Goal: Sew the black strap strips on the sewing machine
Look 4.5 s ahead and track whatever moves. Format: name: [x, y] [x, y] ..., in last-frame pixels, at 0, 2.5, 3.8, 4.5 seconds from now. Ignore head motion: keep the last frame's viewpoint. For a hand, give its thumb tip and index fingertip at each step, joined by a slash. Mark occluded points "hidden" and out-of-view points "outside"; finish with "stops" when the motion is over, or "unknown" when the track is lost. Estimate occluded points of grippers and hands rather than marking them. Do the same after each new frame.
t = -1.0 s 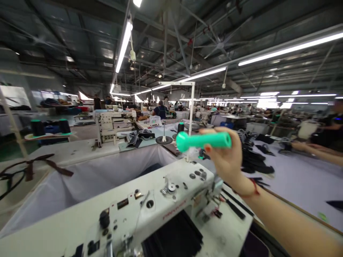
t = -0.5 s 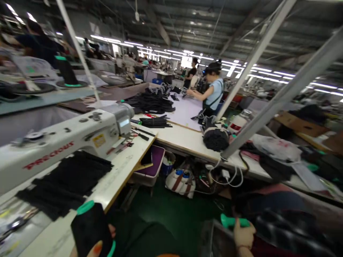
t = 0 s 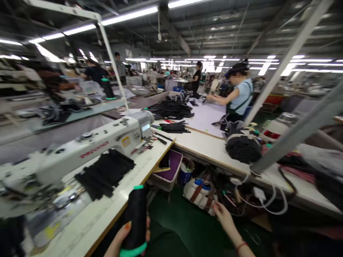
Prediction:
black thread spool with green core: [136, 221] [58, 50] [72, 89] [72, 89]
left hand: [133, 219]/[144, 214] outside outside [8, 45]/[34, 58]
right hand: [213, 198]/[213, 199] [54, 54]/[58, 43] [32, 73]/[14, 58] [13, 35]/[4, 43]

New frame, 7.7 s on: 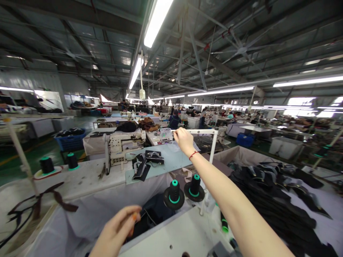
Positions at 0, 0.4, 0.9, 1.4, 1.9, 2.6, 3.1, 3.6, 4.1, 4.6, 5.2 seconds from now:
left hand: [140, 220]/[139, 216] [169, 138]/[167, 132] [175, 131]/[175, 131] [174, 132]/[175, 132] [175, 136]/[174, 130] [175, 135]/[174, 130] [174, 132]/[175, 132] [172, 133]/[173, 134] [175, 134]/[174, 130] [173, 133]/[173, 133] [171, 133]/[172, 134]

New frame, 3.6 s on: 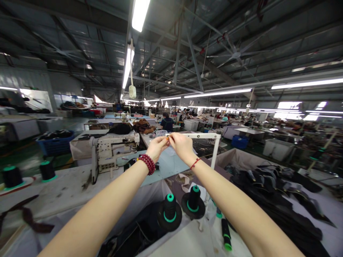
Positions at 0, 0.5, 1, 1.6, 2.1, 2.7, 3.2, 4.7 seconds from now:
left hand: [168, 137]/[168, 138] [172, 139]/[170, 134] [169, 137]/[169, 138] [166, 137]/[167, 139] [148, 233]/[149, 240] unknown
right hand: [170, 137]/[171, 140] [170, 137]/[170, 138] [170, 138]/[169, 138] [170, 139]/[169, 139] [153, 235]/[145, 228] unknown

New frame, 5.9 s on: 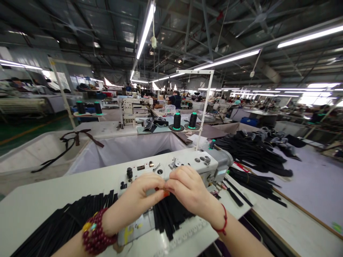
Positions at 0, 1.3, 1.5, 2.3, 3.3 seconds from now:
left hand: [167, 191]/[169, 199] [158, 173]/[161, 178] [157, 166]/[157, 173] [159, 166]/[160, 173] [157, 138]/[153, 141]
right hand: [170, 184]/[167, 189] [170, 176]/[168, 182] [184, 171]/[181, 174] [191, 177]/[190, 186] [160, 148]/[160, 150]

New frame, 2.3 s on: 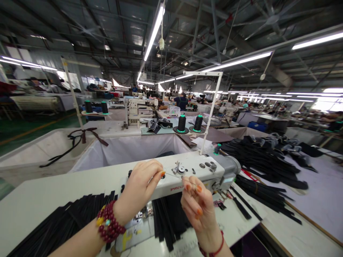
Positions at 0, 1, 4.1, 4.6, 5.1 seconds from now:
left hand: [163, 171]/[163, 179] [161, 140]/[157, 143] unknown
right hand: [197, 187]/[195, 195] [164, 151]/[164, 154] outside unknown

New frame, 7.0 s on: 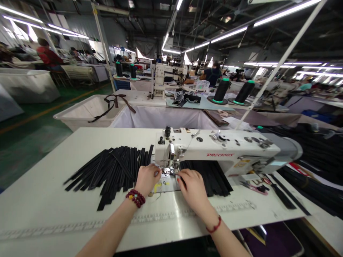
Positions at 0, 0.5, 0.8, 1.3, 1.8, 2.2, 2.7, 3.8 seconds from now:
left hand: [159, 172]/[160, 174] [158, 170]/[160, 173] [157, 170]/[160, 173] [158, 170]/[160, 173] [159, 169]/[161, 172] [160, 169]/[161, 172] [158, 170]/[159, 173] [169, 227]/[169, 231]
right hand: [182, 179]/[178, 177] [175, 169]/[174, 169] [175, 169]/[173, 169] [175, 169]/[173, 169] [168, 169]/[166, 166] [167, 168]/[164, 169] [177, 165]/[176, 165] [192, 193]/[185, 182]

